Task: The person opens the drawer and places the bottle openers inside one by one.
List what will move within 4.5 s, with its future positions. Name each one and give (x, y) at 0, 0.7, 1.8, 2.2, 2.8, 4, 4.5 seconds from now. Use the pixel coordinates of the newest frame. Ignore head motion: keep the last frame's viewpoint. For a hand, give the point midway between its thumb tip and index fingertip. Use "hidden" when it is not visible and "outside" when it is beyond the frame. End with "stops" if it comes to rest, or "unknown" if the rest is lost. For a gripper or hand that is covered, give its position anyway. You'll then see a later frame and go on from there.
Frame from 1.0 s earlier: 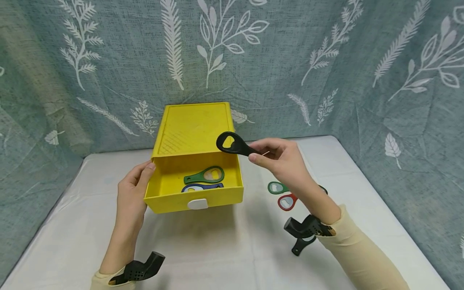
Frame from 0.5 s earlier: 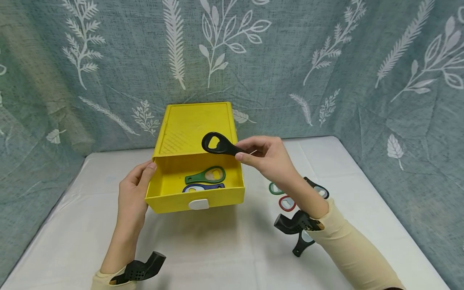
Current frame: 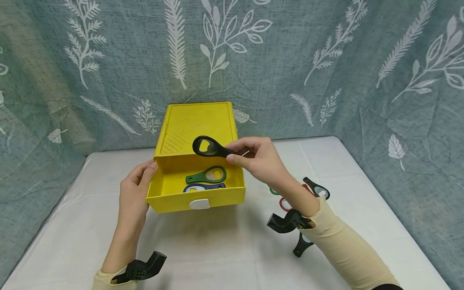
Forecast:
black bottle opener: (212, 148) (214, 178) stops
right hand: (218, 154) (218, 157) (242, 165) (245, 178) (242, 187) (219, 199) (205, 200)

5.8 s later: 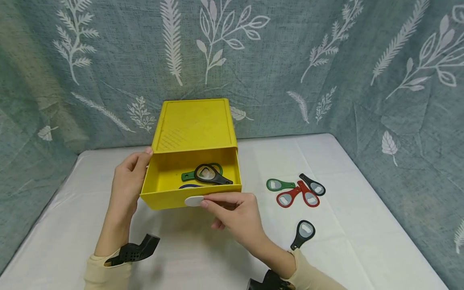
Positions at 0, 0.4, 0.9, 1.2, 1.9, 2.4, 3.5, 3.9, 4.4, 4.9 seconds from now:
yellow drawer with white handle: (191, 182) (191, 182) (190, 183) (191, 181) (191, 175) (191, 173) (193, 168) (194, 165) stops
right hand: (195, 200) (193, 199) (192, 199) (192, 195) (192, 181) (191, 179) (192, 170) (192, 167) (193, 163) (196, 172)

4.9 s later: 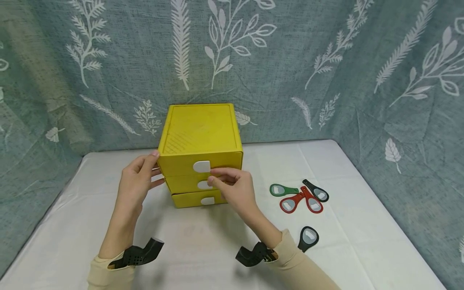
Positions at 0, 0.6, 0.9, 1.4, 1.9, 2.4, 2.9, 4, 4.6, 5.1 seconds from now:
yellow drawer with white handle: (202, 184) (202, 184) (201, 184) (201, 184) (202, 184) (202, 185) (202, 185) (202, 193) (201, 198) (201, 202)
right hand: (201, 175) (203, 184) (204, 183) (202, 184) (203, 183) (203, 184) (202, 184) (201, 200) (202, 213) (202, 219)

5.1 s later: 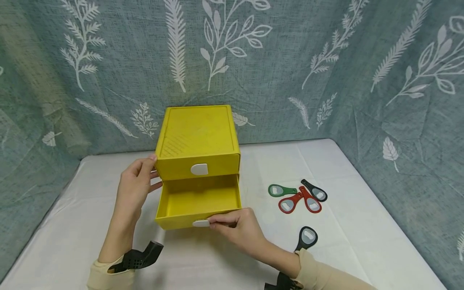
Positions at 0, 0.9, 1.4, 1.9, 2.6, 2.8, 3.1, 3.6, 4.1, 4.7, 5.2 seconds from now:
black bottle opener: (306, 239) (306, 239) (306, 239) (306, 239) (305, 240) (304, 241) (304, 241) (304, 233) (304, 230) (301, 225) (286, 213)
right hand: (200, 222) (202, 226) (258, 216) (293, 224) (294, 230) (294, 232) (295, 232) (294, 231) (293, 222) (293, 215) (279, 203)

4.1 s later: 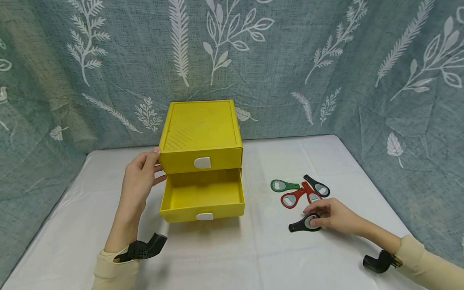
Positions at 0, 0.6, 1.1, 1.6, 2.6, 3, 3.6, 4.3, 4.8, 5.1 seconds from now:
black bottle opener: (306, 224) (304, 219) (289, 207) (261, 191) (214, 182) (212, 183) (203, 199) stops
right hand: (295, 216) (295, 210) (281, 197) (255, 182) (210, 172) (208, 173) (220, 173) (280, 173) (291, 184) (289, 188)

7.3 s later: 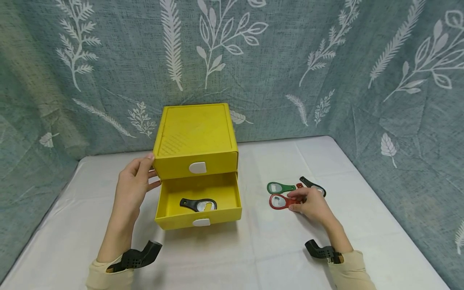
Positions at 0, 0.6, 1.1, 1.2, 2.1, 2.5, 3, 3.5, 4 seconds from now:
red bottle opener: (284, 201) (284, 201) (281, 201) (281, 201) (280, 202) (282, 195) (279, 192) (277, 191) (273, 188)
right hand: (278, 200) (276, 201) (273, 202) (273, 203) (273, 202) (275, 197) (273, 194) (272, 193) (270, 191)

